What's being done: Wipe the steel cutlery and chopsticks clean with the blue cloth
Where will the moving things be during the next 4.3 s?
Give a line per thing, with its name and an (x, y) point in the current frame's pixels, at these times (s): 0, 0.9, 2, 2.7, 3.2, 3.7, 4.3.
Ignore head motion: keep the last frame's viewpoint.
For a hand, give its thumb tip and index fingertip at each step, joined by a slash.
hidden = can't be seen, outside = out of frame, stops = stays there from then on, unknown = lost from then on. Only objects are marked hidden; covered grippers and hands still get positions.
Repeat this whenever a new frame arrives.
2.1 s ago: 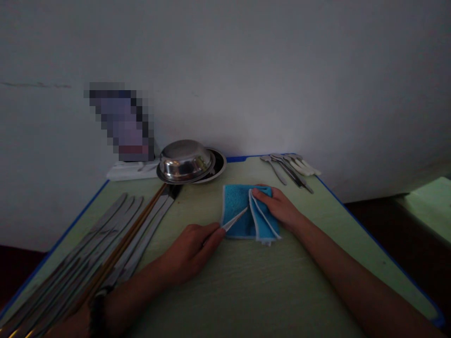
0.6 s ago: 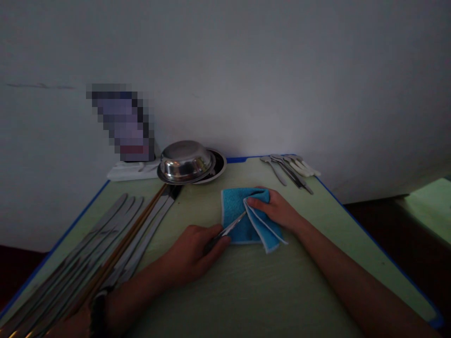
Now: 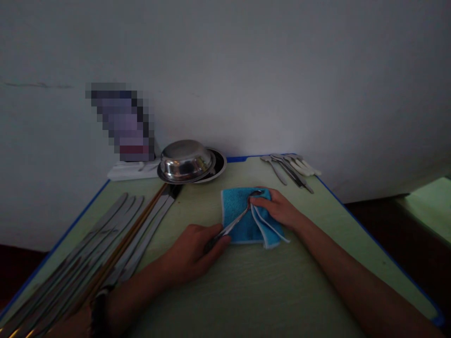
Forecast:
left hand: (230, 241)/(222, 251) (230, 242)/(223, 251) (230, 245)/(222, 251) (230, 240)/(223, 250) (227, 237)/(232, 239) (226, 236)/(235, 231) (229, 236)/(236, 215)

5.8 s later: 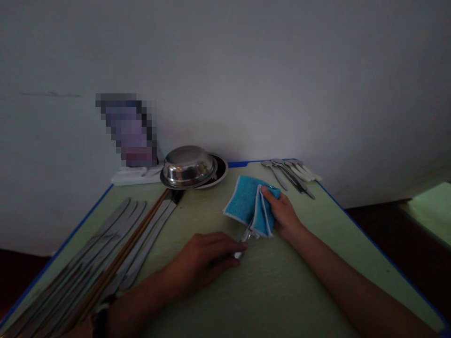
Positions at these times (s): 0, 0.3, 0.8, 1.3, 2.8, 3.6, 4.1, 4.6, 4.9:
blue cloth with white trim: (252, 204) (250, 206) (253, 221) (255, 242) (256, 261) (259, 225) (249, 188) (244, 189) (241, 189)
steel spoon: (251, 226) (251, 227) (236, 212) (228, 215) (255, 242) (219, 199) (210, 156) (203, 164) (204, 165)
left hand: (236, 260)/(248, 247) (236, 262)/(231, 247) (205, 218)/(205, 235) (197, 206)/(199, 230) (224, 231)/(224, 241) (169, 186)/(182, 184) (167, 132)/(189, 149) (163, 169)/(180, 158) (166, 172)/(181, 160)
right hand: (262, 187)/(260, 194) (262, 190)/(257, 197) (258, 199)/(254, 204) (249, 211)/(247, 216) (235, 255)/(239, 249) (249, 200)/(246, 205) (230, 166)/(232, 174) unknown

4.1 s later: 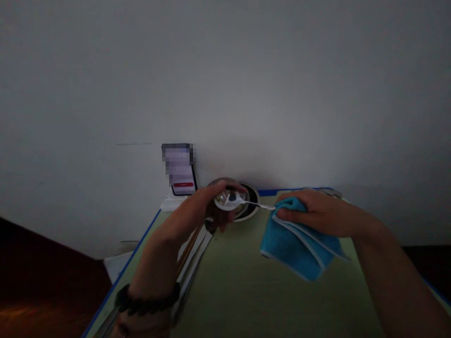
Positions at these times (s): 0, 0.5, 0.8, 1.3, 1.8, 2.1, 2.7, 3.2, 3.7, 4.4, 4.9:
blue cloth with white trim: (300, 239) (292, 237) (288, 236) (290, 248) (277, 241) (280, 240) (280, 173) (291, 228) (296, 259) (306, 266) (292, 228)
steel spoon: (261, 206) (254, 211) (253, 212) (278, 229) (281, 230) (291, 240) (279, 196) (261, 211) (263, 236) (270, 245) (261, 225)
left hand: (226, 184)/(241, 196) (219, 214)/(230, 202) (221, 216)/(231, 203) (242, 228)/(245, 223) (258, 230)/(250, 235) (257, 225)/(250, 232) (269, 234)/(260, 233) (240, 223)/(230, 236) (247, 236)/(236, 242) (258, 247)/(257, 256) (250, 234)/(250, 235)

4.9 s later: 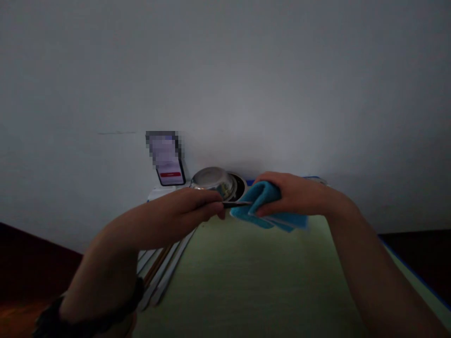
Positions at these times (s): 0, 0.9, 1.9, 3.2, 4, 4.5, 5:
blue cloth with white trim: (267, 207) (270, 197) (282, 218) (258, 215) (270, 267) (274, 229) (264, 219)
steel spoon: (235, 204) (230, 200) (232, 202) (224, 200) (231, 220) (225, 208) (226, 204)
left hand: (222, 211)/(226, 215) (216, 204)/(220, 209) (218, 203)/(220, 209) (206, 203)/(210, 210) (227, 219)/(224, 230) (206, 210)/(210, 217) (214, 209)/(209, 216)
right hand: (258, 215)/(253, 193) (261, 180)/(255, 178) (266, 206)/(260, 195) (245, 208)/(243, 203) (245, 269)/(248, 260) (261, 224)/(256, 216) (251, 211)/(249, 206)

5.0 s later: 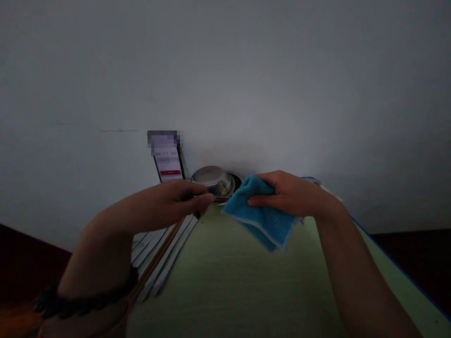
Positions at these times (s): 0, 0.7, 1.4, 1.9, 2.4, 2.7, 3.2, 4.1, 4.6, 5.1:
blue cloth with white trim: (261, 212) (257, 182) (258, 237) (269, 213) (256, 205) (268, 217) (268, 218) (261, 222) (268, 210) (266, 231)
steel spoon: (225, 199) (234, 185) (234, 201) (226, 198) (220, 195) (232, 203) (230, 202) (227, 209) (232, 202) (237, 216)
left hand: (215, 203)/(210, 210) (225, 191)/(218, 206) (234, 208)/(227, 224) (216, 200)/(212, 212) (216, 198)/(212, 211) (229, 209)/(222, 224) (220, 204)/(213, 217) (227, 211)/(221, 225) (227, 207)/(220, 221) (235, 217)/(229, 231)
right hand: (249, 205)/(247, 201) (257, 166)/(252, 172) (240, 223)/(238, 228) (256, 204)/(259, 206) (243, 191)/(248, 192) (247, 209)/(251, 203) (251, 208)/(251, 202) (246, 212)/(246, 205) (252, 197)/(257, 198) (248, 227)/(235, 211)

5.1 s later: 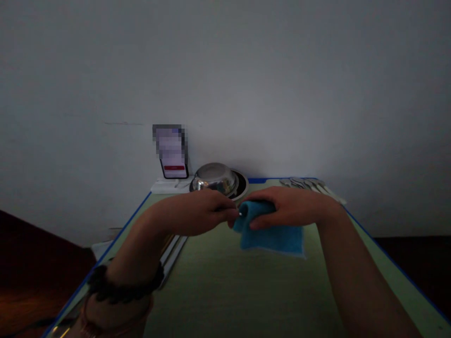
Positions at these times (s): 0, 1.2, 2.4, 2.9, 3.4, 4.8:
blue cloth with white trim: (271, 230) (267, 226) (265, 216) (272, 223) (262, 206) (284, 237)
steel spoon: (242, 214) (239, 206) (238, 202) (241, 204) (233, 191) (245, 208)
left hand: (241, 215)/(234, 228) (231, 207)/(226, 221) (231, 204)/(224, 216) (234, 204)/(226, 216) (233, 195)/(224, 207) (237, 206)/(227, 214)
right hand: (253, 225)/(240, 209) (255, 207)/(250, 202) (254, 196)/(244, 197) (256, 212)/(255, 209) (256, 188)/(258, 195) (261, 220)/(265, 225)

